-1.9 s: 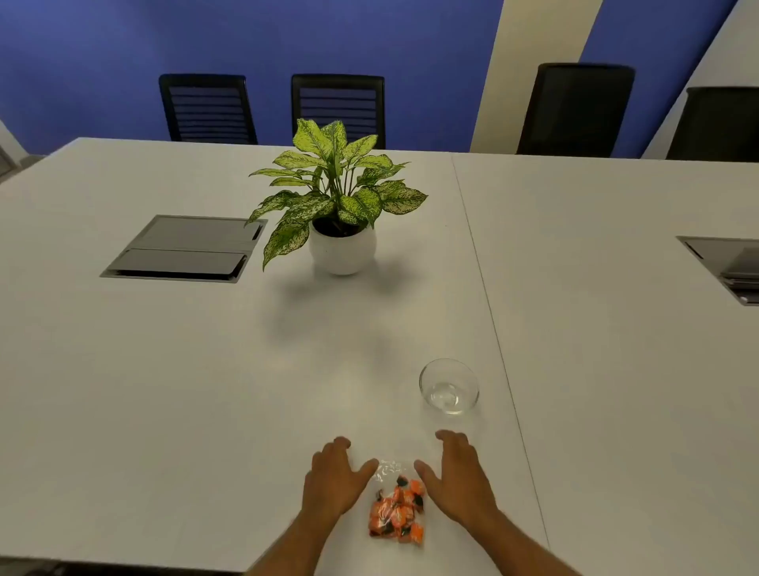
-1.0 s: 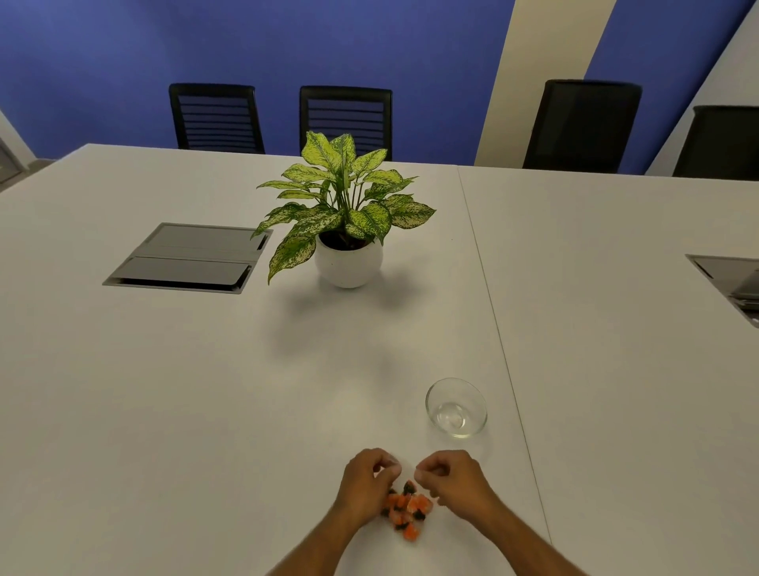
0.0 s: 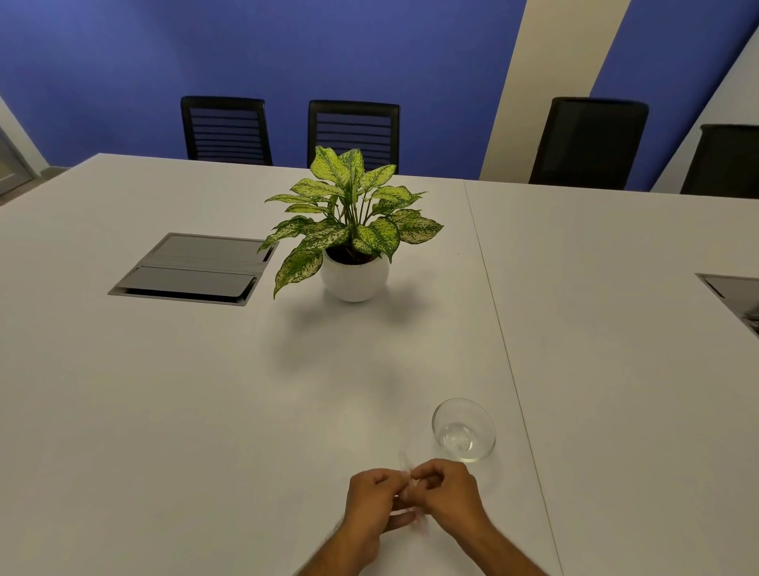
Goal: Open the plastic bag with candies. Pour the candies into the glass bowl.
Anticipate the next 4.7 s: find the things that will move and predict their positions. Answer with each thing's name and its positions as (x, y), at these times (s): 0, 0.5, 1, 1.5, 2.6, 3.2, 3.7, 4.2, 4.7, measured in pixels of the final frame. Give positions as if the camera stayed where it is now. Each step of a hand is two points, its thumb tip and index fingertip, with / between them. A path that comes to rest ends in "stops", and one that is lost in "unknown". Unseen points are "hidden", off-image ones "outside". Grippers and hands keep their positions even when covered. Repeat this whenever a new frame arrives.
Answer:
clear plastic bag: (413, 494) (406, 493) (409, 491) (408, 488) (408, 481) (404, 461) (442, 438) (470, 419) (492, 404)
orange and black wrapped candies: (415, 515) (407, 512) (410, 508) (409, 501) (408, 480) (399, 464) (442, 441) (480, 421) (497, 399)
left hand: (402, 480)/(414, 483) (401, 478)/(410, 483) (401, 478)/(410, 482) (403, 479)/(407, 482) (385, 500)/(388, 460) (418, 478)/(408, 453) (470, 445)/(455, 422) (417, 437)/(388, 413) (418, 457)/(391, 422)
right hand: (402, 495)/(411, 480) (402, 496)/(405, 484) (408, 481)/(404, 485) (416, 471)/(415, 483) (393, 488)/(416, 474) (401, 452)/(422, 443) (451, 414)/(423, 421) (482, 403)/(482, 406) (480, 395)/(493, 383)

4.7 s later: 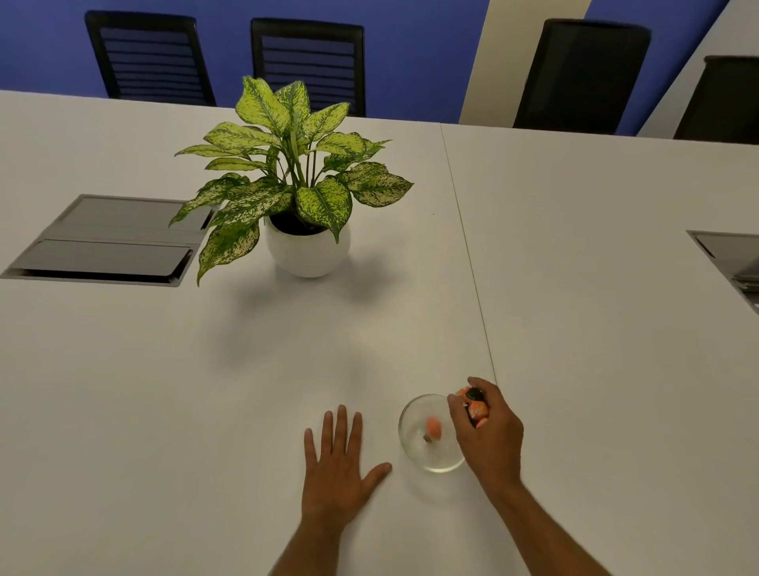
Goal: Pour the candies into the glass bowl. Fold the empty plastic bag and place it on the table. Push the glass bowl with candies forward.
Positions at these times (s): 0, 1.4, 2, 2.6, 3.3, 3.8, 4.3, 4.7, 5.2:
clear plastic bag: (467, 410) (449, 392) (406, 437) (373, 471) (315, 555) (316, 545) (316, 545) (316, 545) hidden
small glass bowl: (434, 433) (434, 433) (434, 433) (434, 433) (434, 433) (434, 433) (434, 433) (435, 430) (436, 343)
orange and black wrapped candies: (473, 407) (429, 441) (429, 441) (429, 441) (429, 441) (429, 441) (429, 441) (435, 434) (436, 342)
left hand: (384, 463)/(353, 420) (384, 444)/(353, 410) (375, 398)/(387, 420) (345, 423)/(348, 441) (297, 513)/(289, 522) (301, 476)/(288, 483) (414, 427)/(393, 414) (414, 408)/(411, 406) (419, 315)/(422, 323)
right hand: (454, 398)/(469, 382) (455, 372)/(467, 356) (442, 387)/(442, 393) (414, 431)/(411, 441) (356, 524)/(360, 529) (406, 478)/(412, 499) (504, 430)/(481, 431) (488, 413)/(452, 412) (480, 326)/(446, 327)

